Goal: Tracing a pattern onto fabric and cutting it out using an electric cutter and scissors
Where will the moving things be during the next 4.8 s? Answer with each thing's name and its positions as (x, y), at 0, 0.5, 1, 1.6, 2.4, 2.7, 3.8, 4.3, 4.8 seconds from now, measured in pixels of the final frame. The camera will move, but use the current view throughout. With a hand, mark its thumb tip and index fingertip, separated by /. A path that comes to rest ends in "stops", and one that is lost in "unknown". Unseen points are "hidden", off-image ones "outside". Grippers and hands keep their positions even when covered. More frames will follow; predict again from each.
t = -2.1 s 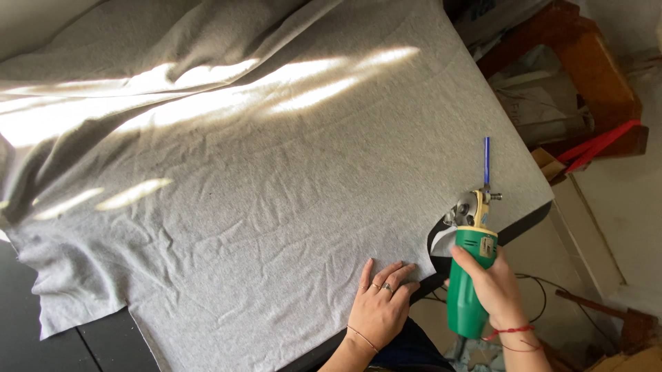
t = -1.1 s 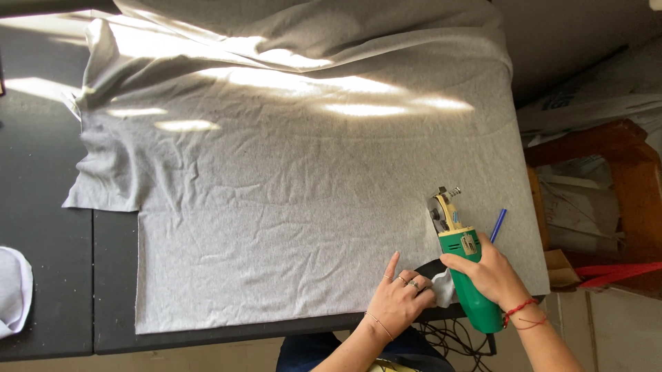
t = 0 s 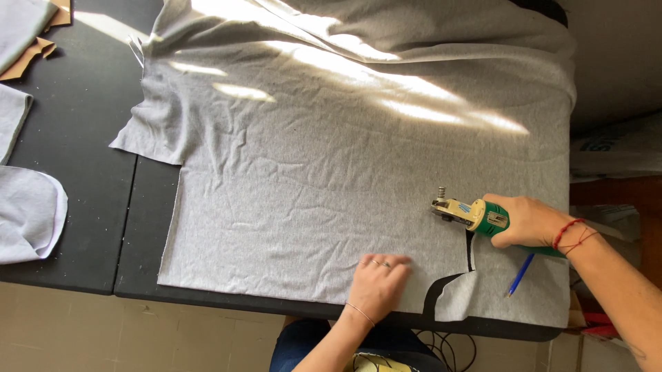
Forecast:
green and cream electric rotary cutter: (492, 219) (448, 219) (419, 223) (425, 188) (356, 182) (351, 181) hidden hidden (268, 328)
left hand: (392, 270)/(408, 268) (365, 241)/(366, 230) (360, 240)/(362, 230) (359, 246)/(362, 234) (350, 246)/(350, 234) (334, 240)/(337, 236) (409, 263)/(416, 232) (434, 286)/(441, 267) (116, 276)/(116, 265)
right hand: (498, 244)/(484, 220) (447, 244)/(445, 224) (407, 240)/(417, 228) (430, 210)/(421, 188) (360, 203)/(355, 181) (356, 204)/(351, 182) unknown

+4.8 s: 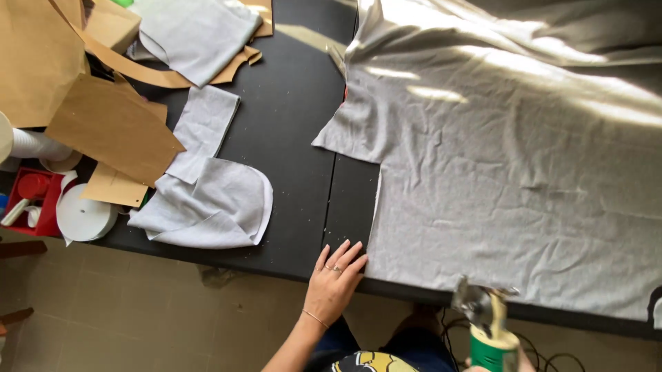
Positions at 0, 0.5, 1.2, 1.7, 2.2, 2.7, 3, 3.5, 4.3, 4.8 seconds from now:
green and cream electric rotary cutter: (489, 333) (375, 342) (368, 310) (370, 253) (378, 207) (592, 262) (623, 200) (648, 174) (632, 172) (610, 172)
left hand: (360, 269)/(365, 258) (351, 270)/(343, 274) (344, 272)/(338, 276) (344, 272)/(338, 277) (338, 272)/(333, 276) (386, 246)/(405, 250) (495, 241)/(507, 235) (501, 243)/(509, 232) (533, 241)/(545, 224) (554, 226)/(563, 211)
right hand: (468, 367)/(476, 342) (354, 346)/(378, 346) (347, 296)/(371, 298) (352, 242)/(367, 247) (361, 198)/(375, 202) (588, 291)/(582, 252) (636, 223)/(609, 196) outside/(637, 177) (654, 188)/(618, 173) (631, 191)/(606, 173)

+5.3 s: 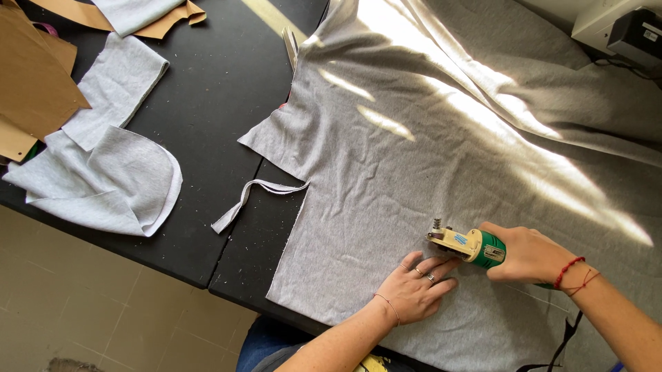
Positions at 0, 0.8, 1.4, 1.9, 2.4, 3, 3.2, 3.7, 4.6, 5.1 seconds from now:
green and cream electric rotary cutter: (488, 250) (442, 232) (403, 215) (367, 200) (334, 189) (352, 234) (355, 232) (364, 229) (352, 222) (363, 232)
large grey fabric sheet: (481, 181) (481, 181) (481, 181) (481, 181) (447, 149) (475, 157) (466, 147) (456, 138) (429, 131) (429, 131)
grey fabric garment panel with curved neckline: hidden hidden hidden hidden (349, 295) (349, 295) (349, 295) (349, 295) (343, 287) (363, 292)
left hand: (439, 293)/(452, 283) (437, 296)/(448, 281) (433, 293)/(445, 282) (411, 303)/(423, 300) (252, 203)/(246, 178) (270, 165)/(259, 160) (284, 182)/(280, 159) (266, 151)/(266, 151) (301, 222)/(298, 201) (287, 213)/(290, 212)
right hand: (493, 274)/(481, 245) (444, 257)/(441, 230) (406, 240)/(405, 218) (368, 226)/(373, 203) (329, 216)/(335, 186) (342, 262)/(350, 223) (345, 259)/(352, 221) (353, 254)/(362, 218) (340, 247)/(348, 210) (358, 256)/(357, 225)

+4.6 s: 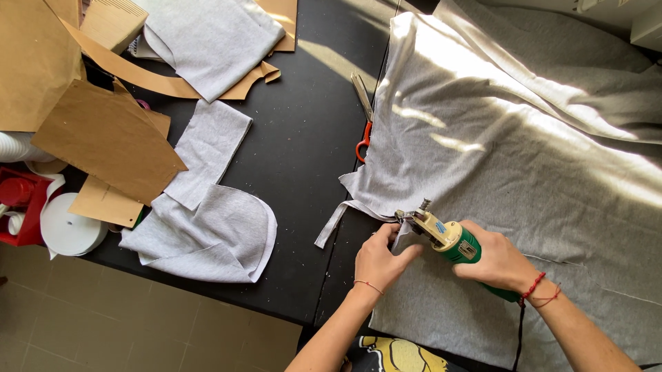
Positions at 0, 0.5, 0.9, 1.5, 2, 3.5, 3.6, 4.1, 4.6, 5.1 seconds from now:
green and cream electric rotary cutter: (460, 246) (476, 255) (471, 261) (473, 265) (474, 266) (470, 251) (468, 250) (455, 241) (505, 259) (635, 358)
grey fabric garment panel with curved neckline: (507, 315) (516, 316) (515, 317) (516, 314) (513, 313) (511, 316) (511, 316) (506, 312) (511, 309) (454, 305)
left hand: (418, 252)/(404, 231) (392, 243)/(396, 243) (420, 250)/(408, 245) (414, 243)/(409, 246) (413, 241)/(411, 243) (383, 221)/(406, 201) (391, 222)/(406, 202) (386, 237)/(394, 232) (399, 251)/(388, 258) (325, 255)/(306, 235)
right hand: (455, 272)/(451, 234) (480, 279)/(466, 248) (471, 284)/(461, 251) (474, 288)/(467, 259) (467, 291)/(468, 254) (469, 276)/(458, 241) (466, 275)/(455, 240) (452, 265)/(444, 232) (489, 288)/(499, 244) (615, 370)/outside

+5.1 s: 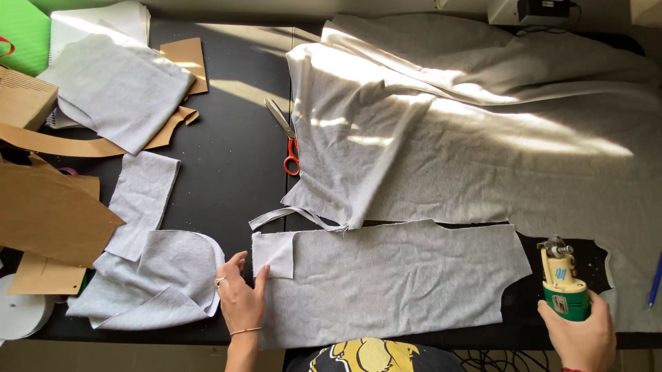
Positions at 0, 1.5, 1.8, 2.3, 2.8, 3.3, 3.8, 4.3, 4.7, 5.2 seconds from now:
green and cream electric rotary cutter: (564, 289) hidden (554, 298) stops
orange-handled scissors: (289, 137) (287, 139) (301, 151) (429, 319) (427, 313) (425, 313) (387, 313) (380, 316) (365, 319) (358, 317)
grey fabric garment panel with curved neckline: (391, 284) (259, 288) (266, 288) stops
left hand: (265, 269)/(243, 255) (163, 301)/(151, 286) (225, 284)/(204, 257) (328, 299)/(323, 300) (349, 303)/(344, 305) (348, 304)/(344, 305) (371, 291)/(373, 293) (363, 300)/(366, 293) (366, 293)/(366, 285) (370, 283)/(368, 274)
right hand: (542, 304)/(582, 294) (295, 164)/(303, 155) (293, 186)/(290, 169) (438, 350)/(439, 316) (439, 341)/(443, 312) (438, 341)/(439, 311) (414, 345)/(393, 301) (410, 353)/(390, 305) (393, 356)/(371, 304) (375, 338)/(368, 308)

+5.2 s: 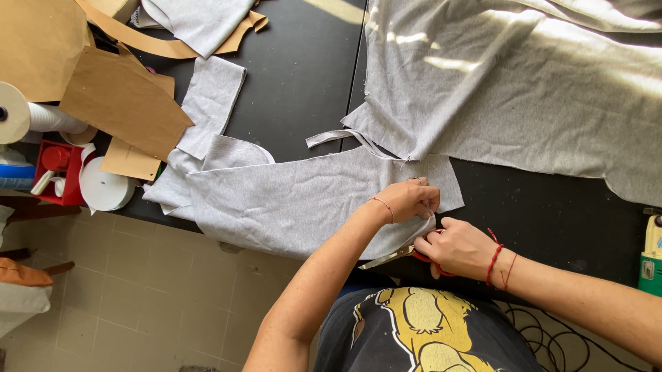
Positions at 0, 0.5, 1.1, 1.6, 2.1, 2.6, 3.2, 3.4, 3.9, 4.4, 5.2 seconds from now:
orange-handled scissors: (409, 251) (405, 254) (394, 262) (389, 268) (416, 254) (433, 259) (416, 264) (412, 260) (388, 267) (372, 274) (358, 290)
grey fabric garment panel with curved neckline: (321, 203) (324, 205) (332, 204) (338, 202) (428, 200) (436, 204) stops
left hand: (429, 219)/(429, 209) (435, 208)/(437, 200) (458, 196)/(460, 187) (465, 182)/(465, 172) (574, 218)/(575, 212) (424, 243)/(441, 210) (423, 241)/(440, 210) (423, 240)/(441, 211) (421, 238)/(440, 210) (423, 237)/(440, 209) (422, 245)/(439, 213)
right hand: (425, 272)/(423, 242) (422, 259)/(416, 249) (404, 288)/(394, 249) (392, 267)/(395, 260) (438, 266)/(441, 262) (455, 301)/(439, 249) (432, 296)/(426, 255) (423, 289)/(423, 253) (408, 285)/(391, 257) (385, 279)/(371, 260) (365, 293)/(342, 273)

